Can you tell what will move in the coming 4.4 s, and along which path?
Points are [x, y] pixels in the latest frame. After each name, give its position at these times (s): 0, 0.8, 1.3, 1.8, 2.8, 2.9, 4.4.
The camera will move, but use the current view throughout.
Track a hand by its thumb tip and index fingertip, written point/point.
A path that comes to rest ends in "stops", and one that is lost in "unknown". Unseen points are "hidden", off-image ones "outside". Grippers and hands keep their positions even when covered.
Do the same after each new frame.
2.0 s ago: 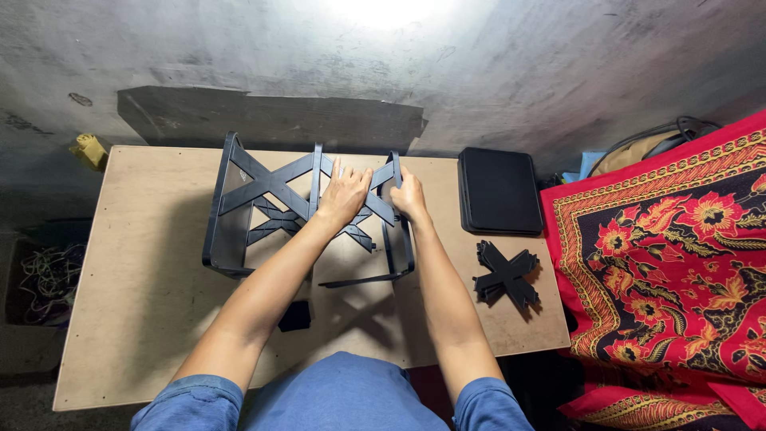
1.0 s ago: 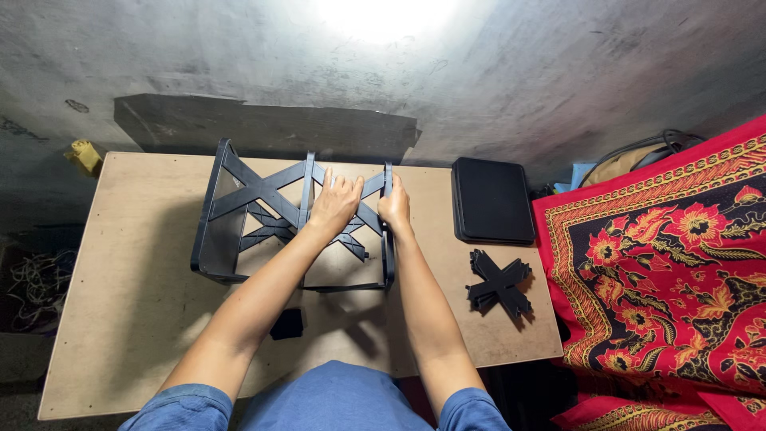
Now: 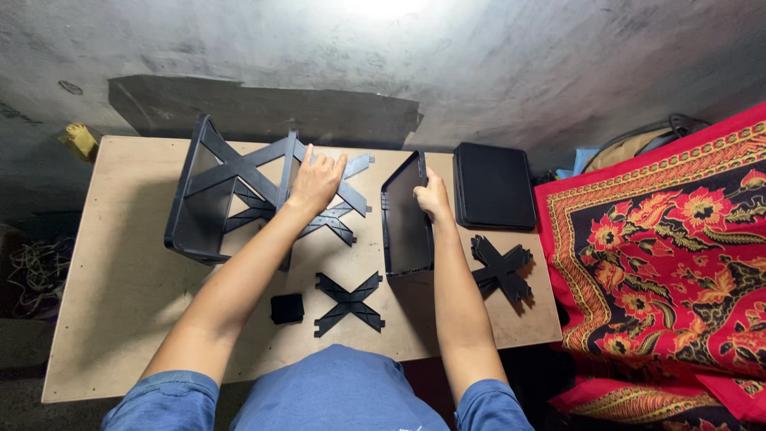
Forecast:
black square shelf tray: [407, 215] [438, 200] [454, 171] [524, 177] [515, 170] [527, 169] [484, 180]
black X-shaped brace: [329, 182] [349, 173] [349, 173] [349, 173] [349, 173] [349, 173] [342, 173]
left hand: [331, 173]/[343, 154] [407, 259]/[426, 223] [419, 213]/[413, 221] [468, 200]/[450, 167] [466, 210]/[449, 187] [472, 206]/[458, 180] [298, 210]/[292, 164]
right hand: [417, 192]/[412, 171] [459, 183]/[470, 166] [470, 202]/[470, 200] [524, 227]/[524, 222] [513, 190]/[523, 180] [512, 188]/[520, 177] [346, 187]/[340, 163]

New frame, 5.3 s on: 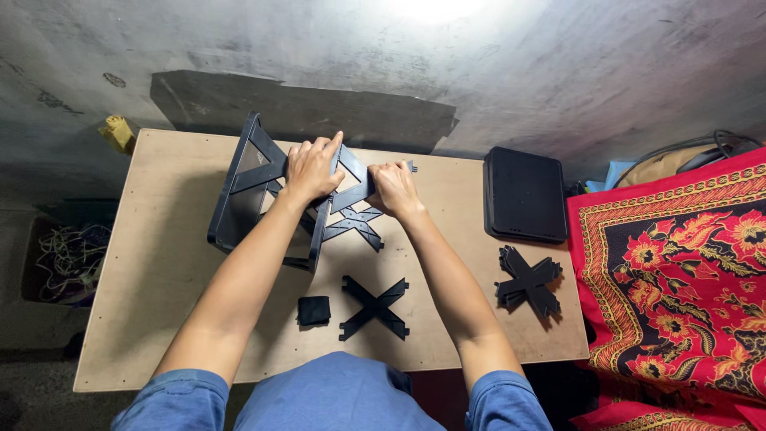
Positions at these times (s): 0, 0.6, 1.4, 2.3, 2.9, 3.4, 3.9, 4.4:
black X-shaped brace: [373, 184] [376, 186] [372, 188] [379, 187] [378, 193] [379, 192] [397, 197] [438, 229]
left hand: [340, 174]/[338, 132] [342, 177]/[339, 136] [340, 177]/[335, 134] [342, 181]/[338, 140] [344, 180]/[339, 141] [344, 181]/[339, 140] [346, 183]/[340, 140] [414, 250]/[413, 218]
right hand: [374, 195]/[373, 178] [377, 196]/[369, 173] [379, 195]/[373, 172] [377, 202]/[372, 175] [376, 208]/[379, 182] [375, 211]/[378, 185] [393, 212]/[397, 184] [427, 240]/[439, 214]

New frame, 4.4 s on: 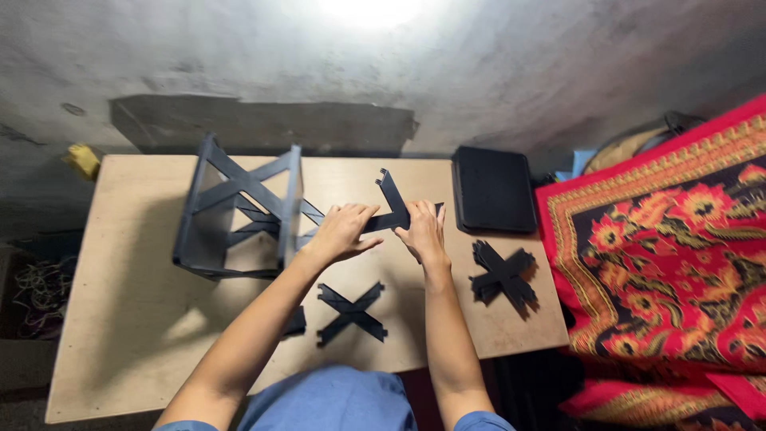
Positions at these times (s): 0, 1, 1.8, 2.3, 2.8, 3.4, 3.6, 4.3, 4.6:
black plastic shelf rack: [239, 210] [239, 210] [239, 210] [251, 188] [269, 185] [288, 185] [297, 196] [321, 214] [320, 210]
black X-shaped brace: [399, 218] [498, 263] [504, 262] stops
black X-shaped brace: [311, 218] [311, 218] [311, 218] [311, 218] [340, 227] [376, 237] [386, 237] [413, 228] [410, 225]
left hand: [378, 242]/[374, 211] [481, 279]/[474, 251] [351, 221]/[333, 193] [259, 228]/[256, 214] [281, 234]/[273, 210] [297, 168]/[285, 161] [299, 160]/[288, 153] [260, 183]/[236, 140] [268, 173]/[248, 135]
right hand: [394, 231]/[402, 204] [497, 283]/[514, 264] [372, 250]/[375, 221] [292, 251]/[293, 212] [299, 195]/[302, 176] [318, 231]/[323, 207] [332, 219]/[336, 212] [341, 161]/[354, 160] [336, 160]/[351, 161]

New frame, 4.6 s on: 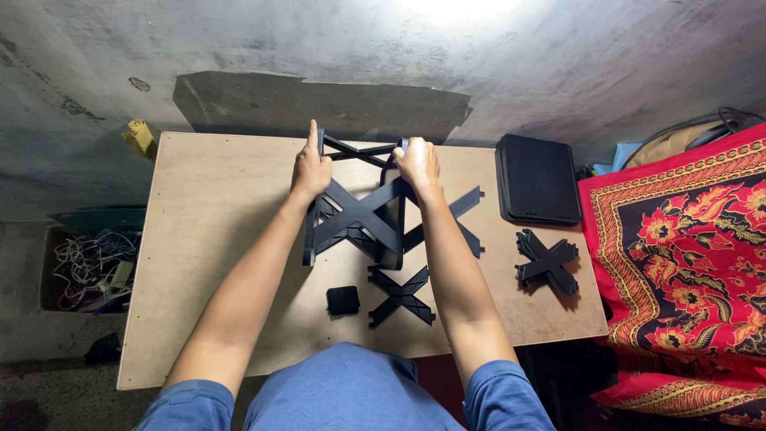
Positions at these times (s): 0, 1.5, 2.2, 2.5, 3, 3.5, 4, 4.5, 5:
black plastic shelf rack: [359, 199] [336, 194] [328, 196] [333, 195] [330, 193] [326, 198] stops
black X-shaped brace: [452, 219] [423, 199] [416, 206] [421, 208] [418, 209] [424, 213] [438, 217] [455, 232] [490, 237]
left hand: [323, 157]/[307, 118] [408, 191]/[393, 159] [402, 193]/[392, 156] [404, 193]/[397, 158] [401, 194]/[396, 156] [394, 187]/[383, 153] [394, 186]/[376, 147] [451, 244]/[458, 211] [493, 252]/[495, 234]
right hand: [396, 149]/[408, 151] [431, 210]/[429, 189] [428, 224]/[423, 184] [429, 225]/[419, 187] [429, 229]/[418, 184] [414, 199]/[416, 173] [429, 201]/[434, 174] [458, 209]/[470, 186] [528, 252]/[547, 236]

